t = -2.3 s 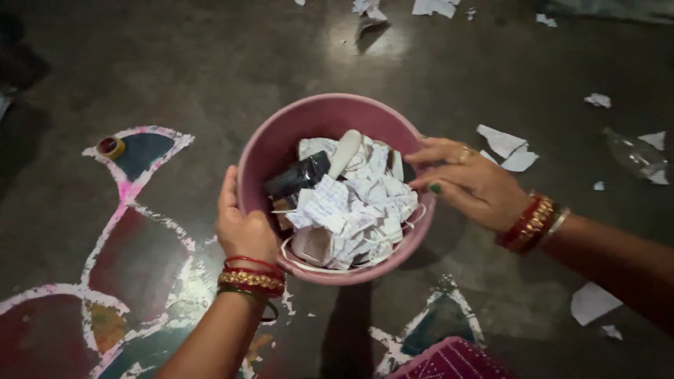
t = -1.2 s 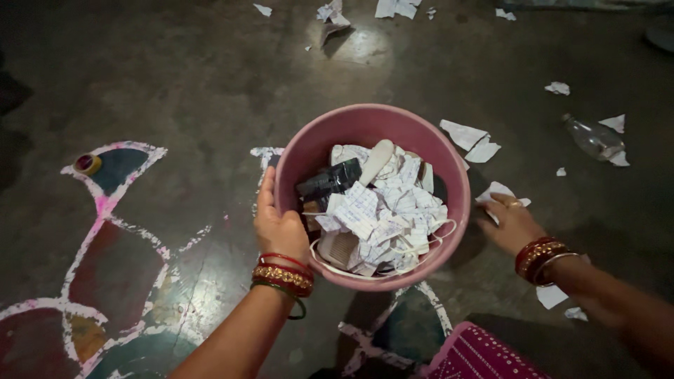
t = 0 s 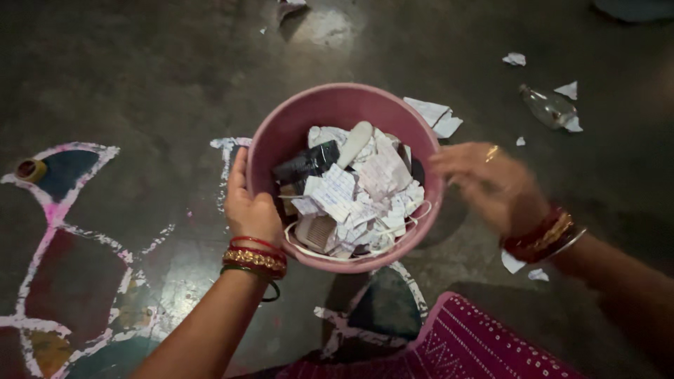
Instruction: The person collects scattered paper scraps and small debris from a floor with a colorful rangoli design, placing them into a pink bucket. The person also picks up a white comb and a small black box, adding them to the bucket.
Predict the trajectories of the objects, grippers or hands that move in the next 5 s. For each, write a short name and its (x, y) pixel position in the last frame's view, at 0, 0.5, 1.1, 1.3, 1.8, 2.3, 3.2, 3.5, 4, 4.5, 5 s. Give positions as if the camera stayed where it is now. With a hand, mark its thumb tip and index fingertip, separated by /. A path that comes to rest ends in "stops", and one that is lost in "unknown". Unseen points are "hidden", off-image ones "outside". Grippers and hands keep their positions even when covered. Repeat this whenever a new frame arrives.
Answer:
pink plastic bucket: (344, 178) (353, 176) (354, 176) (353, 177) (353, 170) (349, 170) (349, 173) (354, 173) (326, 151) (315, 156) (291, 156)
large white paper scrap: (513, 260) (526, 243) (481, 232) (490, 226) (483, 220) (479, 224) (431, 150) (382, 168) (361, 97) stops
left hand: (260, 196)/(243, 146) (271, 191)/(254, 142) (271, 191)/(254, 143) (271, 192)/(254, 142) (270, 182)/(254, 140) (269, 189)/(253, 140) (271, 187)/(254, 141) (275, 182)/(257, 138) (247, 173)/(227, 130) (239, 174)/(213, 133) (218, 185)/(188, 146)
right hand: (460, 179)/(437, 171) (510, 261)/(552, 233) (468, 204)/(474, 190) (488, 226)/(506, 191) (478, 239)/(497, 208) (479, 233)/(485, 222) (441, 157)/(438, 146) (383, 194)/(378, 184) (439, 112)/(434, 99) (413, 175)/(404, 150) (407, 175)/(413, 144)

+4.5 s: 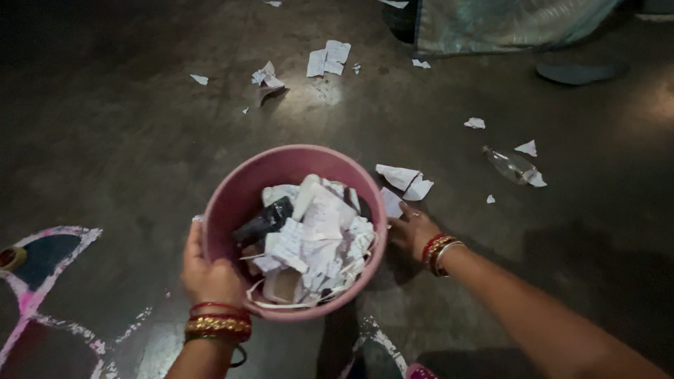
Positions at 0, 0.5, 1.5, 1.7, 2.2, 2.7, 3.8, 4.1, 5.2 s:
pink plastic bucket: (295, 233) (272, 233) stops
rectangular lined paper scrap: (391, 202) (393, 198) (311, 238) (311, 238) (311, 238) (311, 238) (311, 238) (311, 238) hidden
angular white paper scrap: (418, 188) (418, 188) (418, 188) (416, 189) (418, 191) hidden (305, 230) stops
long tapered paper scrap: (397, 176) (397, 176) (397, 176) (397, 176) (397, 176) (397, 176) (394, 157) (331, 164) (276, 211)
left hand: (220, 257)/(195, 219) (198, 270)/(170, 233) stops
right hand: (394, 239)/(384, 215) (389, 238)/(392, 207) (408, 212)/(407, 185) (412, 220)/(408, 193) (415, 203)/(416, 190) (332, 241)/(326, 228) (390, 194)/(392, 171) (348, 220)/(341, 191) (371, 264)/(354, 258)

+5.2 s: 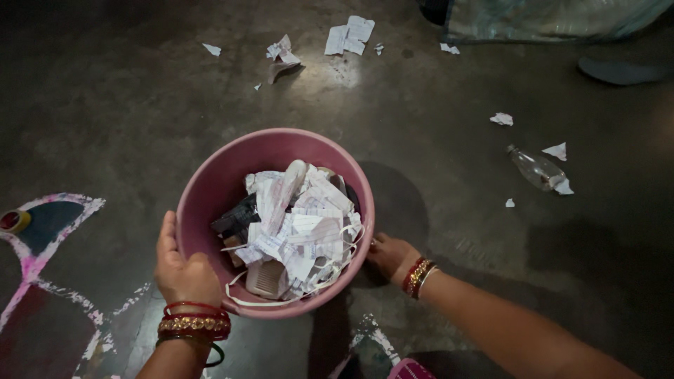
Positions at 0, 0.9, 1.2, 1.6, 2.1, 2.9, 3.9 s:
pink plastic bucket: (275, 223) (273, 222) (279, 217) (280, 217) (315, 204) (323, 198) (330, 189)
tiny white paper scrap: (510, 203) (510, 203) (510, 203) (510, 203) (467, 199) (397, 192) hidden
left hand: (198, 255)/(170, 212) (199, 251)/(174, 208) (201, 247)/(177, 208) (202, 247)/(179, 203) (239, 224)/(220, 181) (251, 217)/(232, 174) (260, 197)/(242, 164)
right hand: (376, 259)/(359, 251) (360, 217)/(351, 209) (408, 188)/(400, 179) (498, 209)/(483, 192) (508, 220)/(497, 212) (400, 194)/(393, 188) (395, 214)/(381, 209)

